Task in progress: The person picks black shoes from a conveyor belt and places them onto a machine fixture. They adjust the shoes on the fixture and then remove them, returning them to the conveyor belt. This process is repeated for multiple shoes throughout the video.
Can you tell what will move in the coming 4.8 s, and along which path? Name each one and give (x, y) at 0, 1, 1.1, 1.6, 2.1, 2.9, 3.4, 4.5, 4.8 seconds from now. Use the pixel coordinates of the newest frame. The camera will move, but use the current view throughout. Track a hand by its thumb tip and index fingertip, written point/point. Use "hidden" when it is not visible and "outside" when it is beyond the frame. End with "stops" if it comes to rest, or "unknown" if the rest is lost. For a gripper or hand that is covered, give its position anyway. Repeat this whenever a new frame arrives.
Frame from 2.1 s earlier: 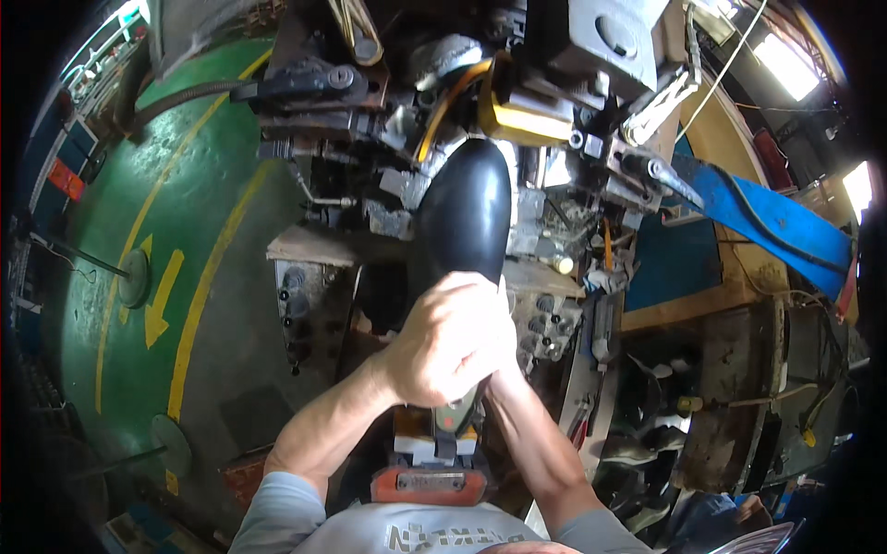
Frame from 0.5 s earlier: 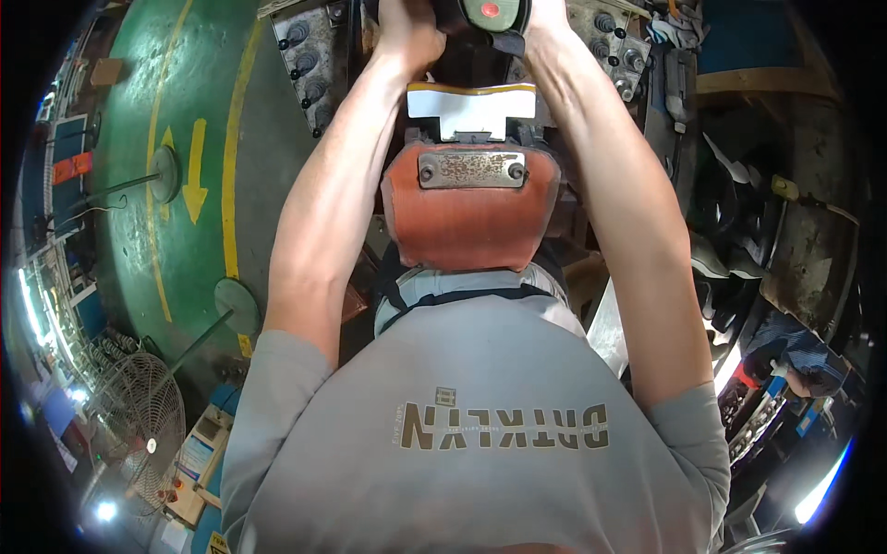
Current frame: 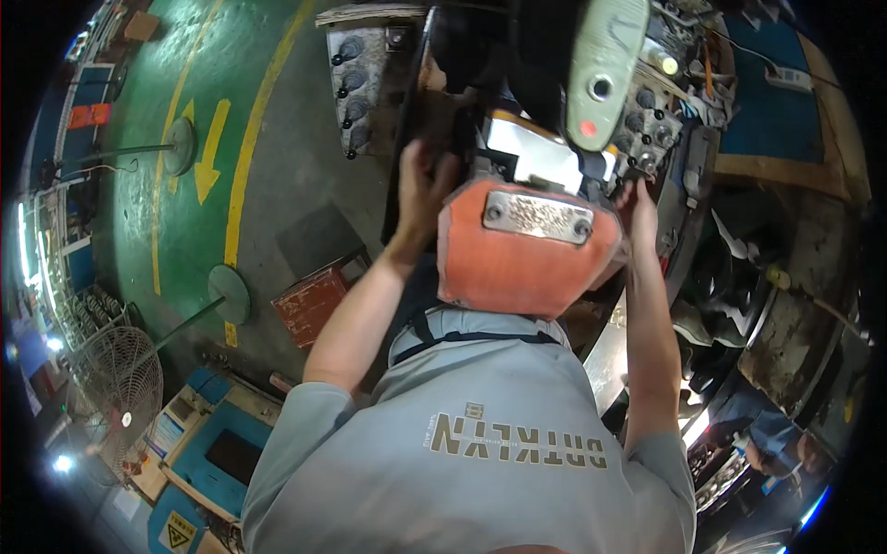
black ankle boot on green last: hidden (348, 288) (420, 309) (593, 383) (591, 485) (618, 479) stops
black lace-up brogue upper: hidden hidden hidden (533, 520) (533, 520) (539, 529) (599, 511) (625, 465) (628, 444)
green shoe last: hidden hidden hidden (541, 501) (541, 501) (541, 501) (541, 501) (630, 508) (611, 428)
left hand: (438, 156)/(436, 153) (312, 268)/(329, 247) (351, 284)/(365, 267) (652, 383)/(646, 374) (660, 518)/(658, 518) (629, 523)/(626, 522) (628, 511)/(610, 510) (651, 444)/(644, 453) (631, 403)/(632, 410)
right hand: (639, 176)/(627, 185) (571, 317)/(560, 317) (577, 336)/(565, 335) (602, 414)/(587, 402) (580, 504)/(582, 490) (520, 527)/(515, 526) (559, 512)/(559, 509) (626, 509)/(628, 506) (632, 467)/(636, 455)

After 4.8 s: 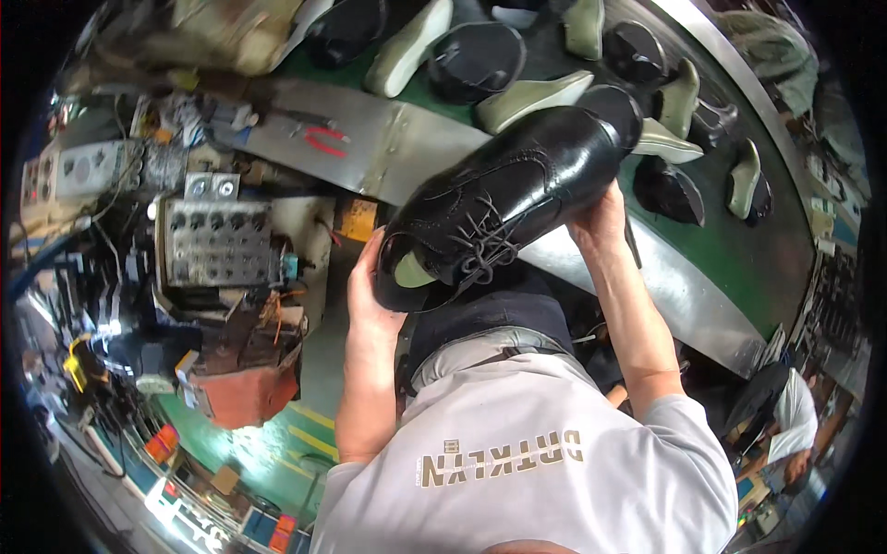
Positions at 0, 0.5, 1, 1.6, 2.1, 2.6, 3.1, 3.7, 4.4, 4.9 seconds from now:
black lace-up brogue upper: (496, 201) (411, 227) (350, 241) (209, 357) (235, 455) (156, 386) (144, 352) (143, 344) (146, 336) (150, 336)
green shoe last: (416, 267) (381, 300) (387, 352) (262, 434) (291, 479) (193, 440) (173, 377) (171, 366) (176, 356) (181, 361)
left hand: (376, 236)/(397, 223) (335, 286)/(349, 266) (312, 243)/(336, 234) (197, 387)/(202, 370) (243, 484)/(239, 472) (155, 416)/(154, 400) (133, 379)/(134, 368) (133, 372)/(132, 360) (139, 366)/(137, 349) (146, 366)/(143, 352)
right hand: (602, 157)/(581, 146) (486, 118)/(470, 118) (323, 116)/(320, 125) (144, 280)/(156, 284) (121, 345)/(135, 341) (148, 346)/(146, 331) (123, 334)/(129, 335) (121, 325)/(125, 328) (124, 316)/(131, 319) (132, 316)/(136, 316)

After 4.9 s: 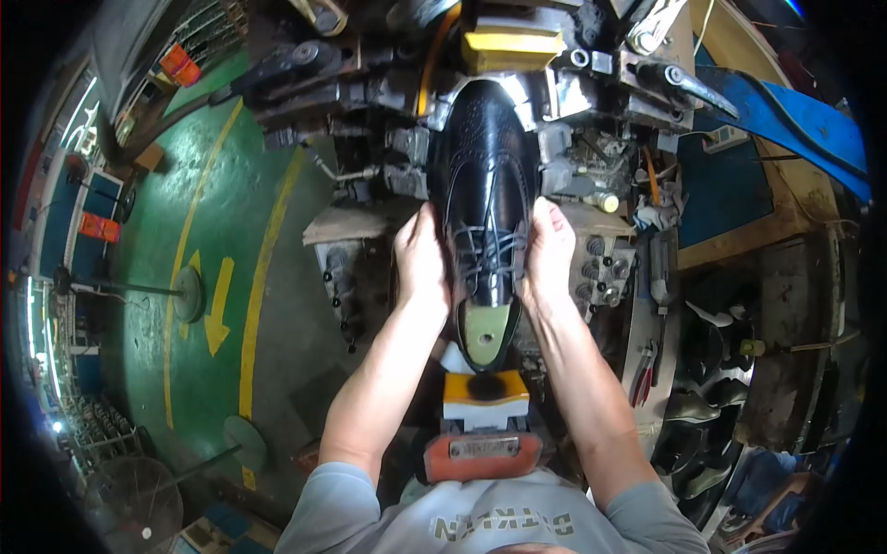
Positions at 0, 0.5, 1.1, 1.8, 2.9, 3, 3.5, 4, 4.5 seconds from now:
black ankle boot on green last: hidden hidden hidden hidden (395, 373) (368, 392) (461, 459) (635, 514) outside
black lace-up brogue upper: (484, 219) (484, 214) (477, 228) (483, 226) (460, 269) (460, 269) hidden hidden hidden
green shoe last: (485, 332) (487, 328) (481, 336) (485, 309) (498, 285) (498, 285) hidden hidden hidden
left hand: (424, 201)/(451, 197) (426, 195)/(463, 196) (410, 226)/(440, 220) (421, 226)/(452, 227) (397, 384)/(385, 369) (362, 398)/(354, 382) (444, 456)/(458, 446) (667, 507)/(664, 500) (641, 545)/(636, 543)
right hand: (536, 199)/(527, 200) (529, 187)/(497, 198) (540, 229)/(506, 240) (534, 254)/(513, 253) (564, 390)/(557, 391) (563, 405)/(556, 405) (586, 488)/(588, 484) (616, 549)/(635, 535) outside

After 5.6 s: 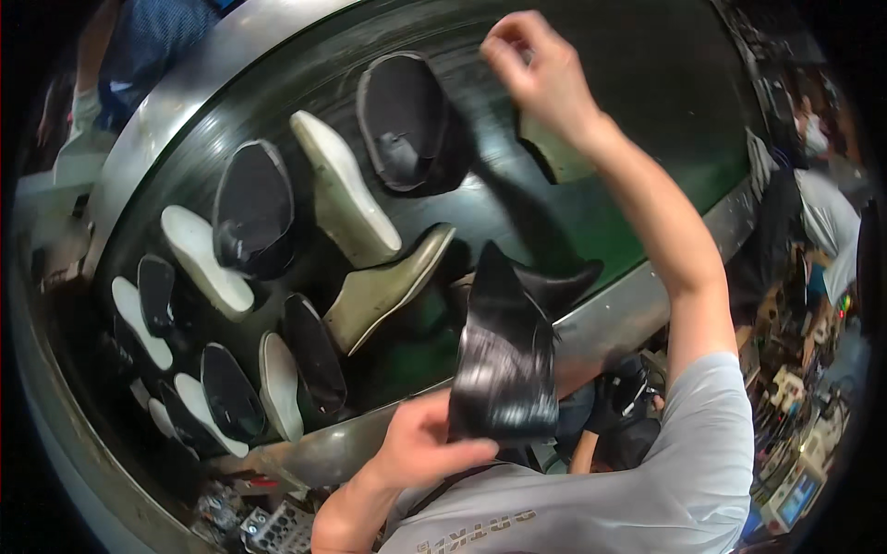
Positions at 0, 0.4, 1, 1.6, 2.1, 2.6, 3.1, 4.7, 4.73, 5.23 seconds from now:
black lace-up brogue upper: (503, 353) (442, 425) (379, 439) (349, 479) (342, 518) outside outside outside stops
green shoe last: (554, 150) (545, 126) (422, 452) outside outside outside outside outside stops
left hand: (488, 445)/(499, 405) (460, 523)/(448, 505) (310, 522)/(317, 522) (328, 547)/(326, 542) outside outside outside outside stops
right hand: (487, 55)/(495, 43) (529, 103)/(542, 68) (424, 464)/(401, 427) (303, 534)/(295, 518) (262, 544)/(262, 538) outside outside outside stops

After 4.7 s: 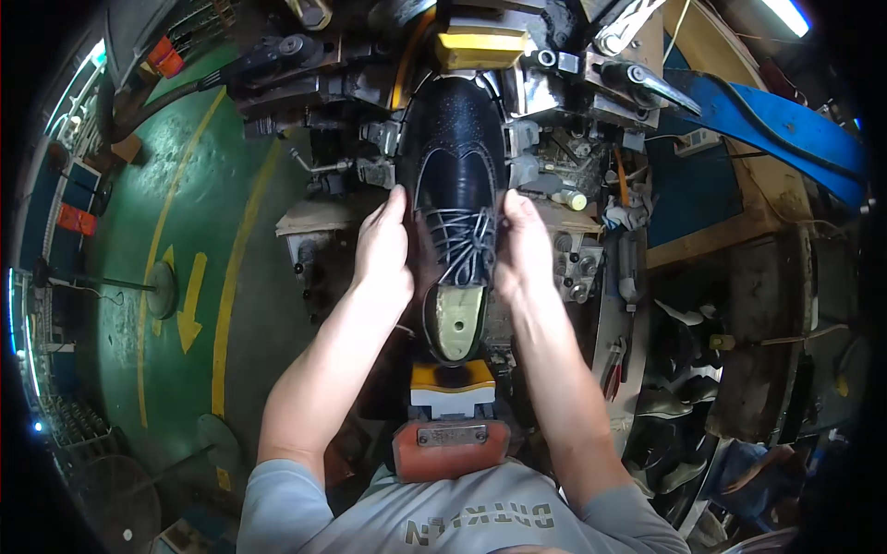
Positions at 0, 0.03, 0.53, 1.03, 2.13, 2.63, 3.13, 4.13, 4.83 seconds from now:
black lace-up brogue upper: hidden hidden hidden hidden hidden hidden hidden (499, 520) (666, 507)
green shoe last: hidden hidden hidden hidden hidden hidden hidden (491, 502) (646, 511)
black lace-up brogue upper: (455, 208) (455, 208) (451, 209) (452, 206) (448, 225) (448, 225) (448, 225) (448, 225) hidden
left hand: (396, 185)/(422, 186) (397, 185)/(423, 186) (395, 200)/(417, 198) (411, 179)/(445, 190) (296, 286)/(281, 265) (383, 335)/(387, 324) (408, 398)/(421, 393) (464, 539)/(473, 476) (684, 506)/(680, 494)
right hand: (514, 185)/(502, 196) (513, 185)/(502, 196) (513, 193)/(500, 205) (502, 180)/(468, 186) (569, 310)/(565, 309) (554, 322)/(545, 314) (556, 363)/(547, 357) (560, 510)/(563, 468) (593, 511)/(633, 515)

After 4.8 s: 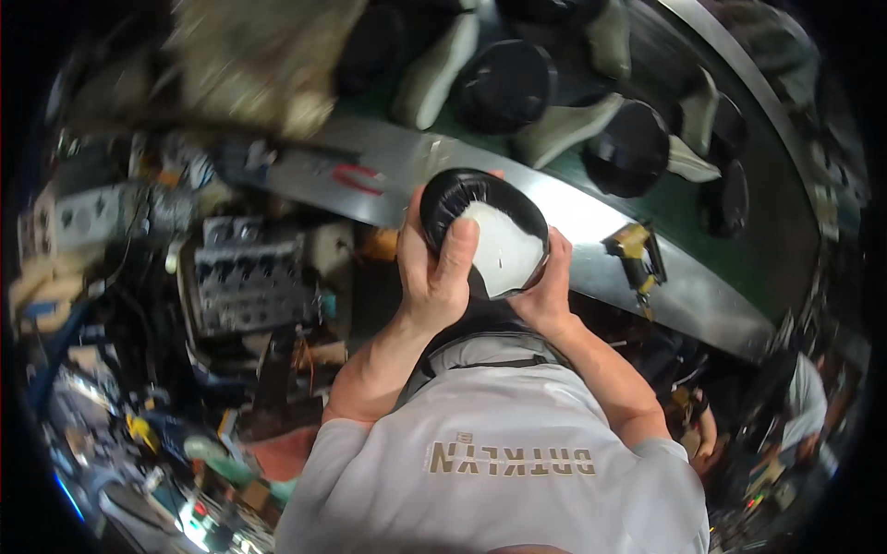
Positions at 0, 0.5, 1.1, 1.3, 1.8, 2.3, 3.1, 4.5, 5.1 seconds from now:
black lace-up brogue upper: (482, 233) (730, 233) (778, 226) (778, 226) (778, 226) hidden hidden hidden hidden
green shoe last: (499, 249) (701, 238) (766, 227) (766, 227) (766, 227) hidden hidden hidden hidden
black lace-up brogue upper: hidden (756, 187) (745, 195) (757, 229) (720, 191) (644, 201) (472, 281) (218, 441) (182, 413)
green shoe last: (690, 162) (690, 162) (690, 162) (690, 162) (674, 166) (745, 200) (407, 344) (299, 474) (234, 410)
left hand: (467, 223)/(476, 179) (645, 223)/(642, 200) (708, 213)/(707, 202) (735, 235)/(738, 210) (667, 253)/(649, 235) (562, 252)/(571, 247) (379, 317)/(395, 296) (212, 455)/(216, 449) (178, 431)/(177, 425)
right hand: (503, 281)/(547, 226) (720, 253)/(707, 243) (723, 239)/(730, 233) (730, 236)/(736, 241) (700, 164)/(695, 168) (753, 198)/(767, 183) (592, 200)/(559, 183) (173, 412)/(186, 410) (162, 392)/(166, 393)

